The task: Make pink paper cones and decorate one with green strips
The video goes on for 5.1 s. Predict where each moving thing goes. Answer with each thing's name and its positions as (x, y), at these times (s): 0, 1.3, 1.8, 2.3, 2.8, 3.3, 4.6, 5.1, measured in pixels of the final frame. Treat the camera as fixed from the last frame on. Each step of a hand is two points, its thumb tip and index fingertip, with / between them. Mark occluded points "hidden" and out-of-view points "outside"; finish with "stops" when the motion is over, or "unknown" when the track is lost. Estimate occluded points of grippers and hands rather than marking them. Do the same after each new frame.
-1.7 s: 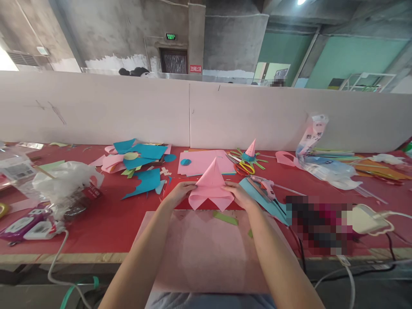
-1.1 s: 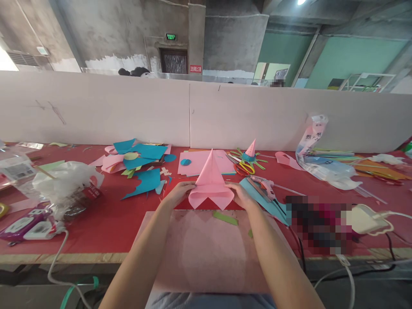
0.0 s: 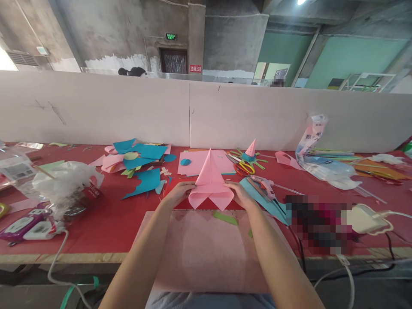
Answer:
large pink paper cone: (210, 181) (211, 184) (210, 195) (211, 198) (211, 198) (210, 198) (212, 212) (211, 212)
left hand: (197, 187)/(199, 186) (196, 189)/(201, 183) (193, 183)/(200, 184) (200, 187)/(201, 179) (201, 185)/(198, 190) (200, 185)/(199, 189) (206, 194)/(206, 198) (208, 195)/(206, 200)
right hand: (225, 185)/(223, 184) (225, 187)/(221, 184) (225, 187)/(220, 185) (225, 180)/(219, 180) (223, 182)/(220, 183) (222, 183)/(221, 186) (213, 193)/(213, 194) (214, 193)/(213, 195)

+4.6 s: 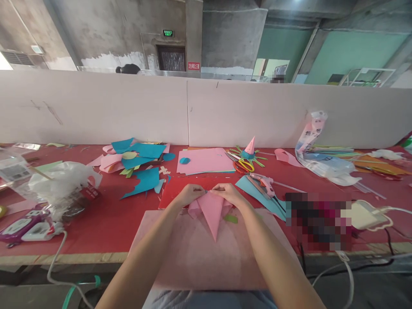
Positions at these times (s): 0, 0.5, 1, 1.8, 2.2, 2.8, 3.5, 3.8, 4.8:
large pink paper cone: (211, 210) (211, 210) (210, 209) (210, 208) (208, 212) (208, 207) (208, 201) (207, 201) (204, 195)
left hand: (206, 192)/(205, 196) (207, 193)/(205, 198) (206, 192)/(204, 197) (205, 189)/(200, 197) (206, 193)/(206, 197) (202, 190)/(199, 195) (197, 184)/(192, 191) (197, 183)/(193, 190) (199, 184)/(197, 185)

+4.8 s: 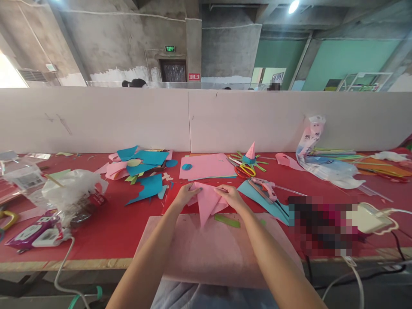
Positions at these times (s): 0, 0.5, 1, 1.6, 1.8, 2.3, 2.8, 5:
large pink paper cone: (207, 200) (210, 217) (211, 206) (210, 191) (204, 182) (208, 181) (208, 179) (206, 183)
left hand: (202, 189)/(199, 190) (195, 182)/(201, 186) (206, 194)/(202, 201) (201, 187)/(202, 189) (197, 184)/(197, 182) (205, 189)/(205, 185) (205, 187)/(204, 194) (206, 191)/(207, 196)
right hand: (217, 189)/(216, 193) (215, 199)/(215, 202) (219, 188)/(217, 193) (226, 181)/(220, 183) (219, 189)/(216, 188) (214, 195)/(210, 194) (216, 191)/(215, 194) (244, 172)/(243, 171)

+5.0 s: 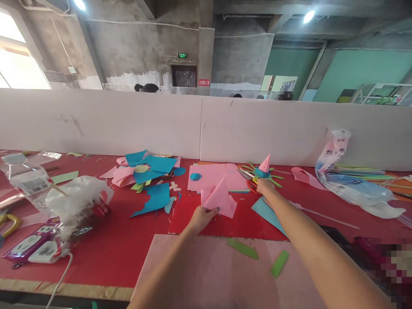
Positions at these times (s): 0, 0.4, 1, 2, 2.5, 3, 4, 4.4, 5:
large pink paper cone: (218, 198) (219, 198) (215, 190) (262, 191) (258, 188) (240, 184) (225, 208) (225, 207) (217, 205)
red and yellow handled scissors: (251, 179) (250, 186) (248, 204) (245, 209) (244, 208) (261, 205) (258, 201) (256, 199) (251, 200)

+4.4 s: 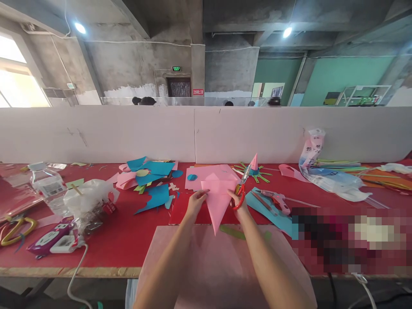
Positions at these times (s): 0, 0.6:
left hand: (207, 195)/(208, 191) (200, 189)/(200, 183)

